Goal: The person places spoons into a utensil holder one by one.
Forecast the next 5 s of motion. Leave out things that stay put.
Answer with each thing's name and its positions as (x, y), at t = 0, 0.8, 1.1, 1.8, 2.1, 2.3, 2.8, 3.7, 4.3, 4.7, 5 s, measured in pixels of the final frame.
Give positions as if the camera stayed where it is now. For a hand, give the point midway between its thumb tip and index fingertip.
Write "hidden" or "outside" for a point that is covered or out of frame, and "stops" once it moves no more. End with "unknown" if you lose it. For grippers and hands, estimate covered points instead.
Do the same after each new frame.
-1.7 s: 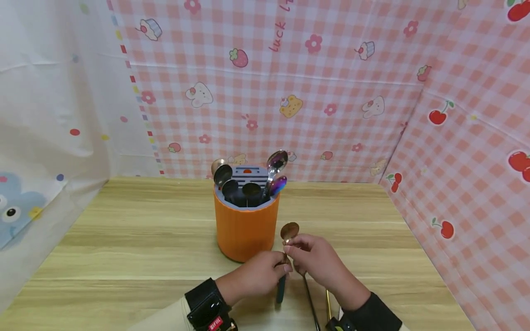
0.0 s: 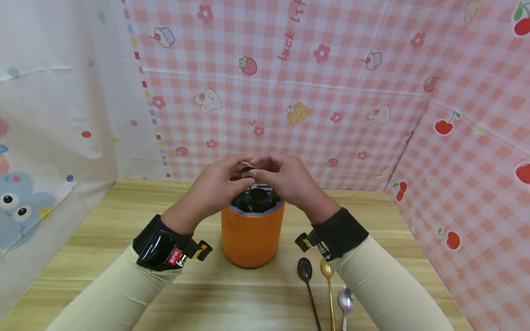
long black spoon: (312, 299) (312, 299) (312, 299) (312, 299) (315, 299) (313, 300) (310, 293) (291, 234) (264, 167) (250, 185) (252, 185)
left hand: (256, 170) (290, 213) (301, 249) (306, 303) (307, 311) (306, 316) (305, 309) unknown
right hand: (250, 169) (281, 211) unknown

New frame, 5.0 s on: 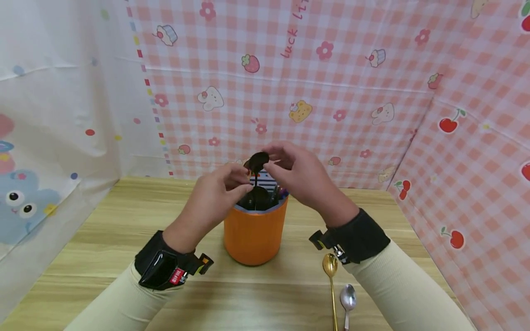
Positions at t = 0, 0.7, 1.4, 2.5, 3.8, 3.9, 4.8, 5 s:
long gold spoon: (333, 294) (333, 294) (333, 294) (335, 293) (287, 158) (284, 161) (279, 181) (279, 181)
left hand: (250, 181) (279, 210) (310, 268) (326, 304) (271, 185) (269, 184) (272, 193) (284, 200)
right hand: (262, 160) (287, 202) (312, 261) (327, 282) (290, 149) (286, 152) (294, 169) (298, 182)

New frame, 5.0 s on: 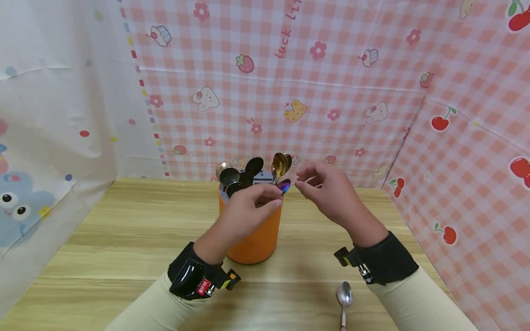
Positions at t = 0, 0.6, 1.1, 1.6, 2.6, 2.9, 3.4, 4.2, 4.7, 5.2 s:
silver spoon with pink handle: (344, 316) (344, 316) (344, 316) (341, 319) (314, 254) (304, 215) (272, 171) (271, 188) stops
left hand: (280, 198) (310, 260) (333, 308) (340, 324) (313, 256) (303, 221) (273, 181) (257, 186) (220, 177) (225, 212)
right hand: (294, 180) (311, 249) (331, 289) (330, 291) (311, 240) (302, 204) (275, 165) (275, 166) (278, 199) (274, 211)

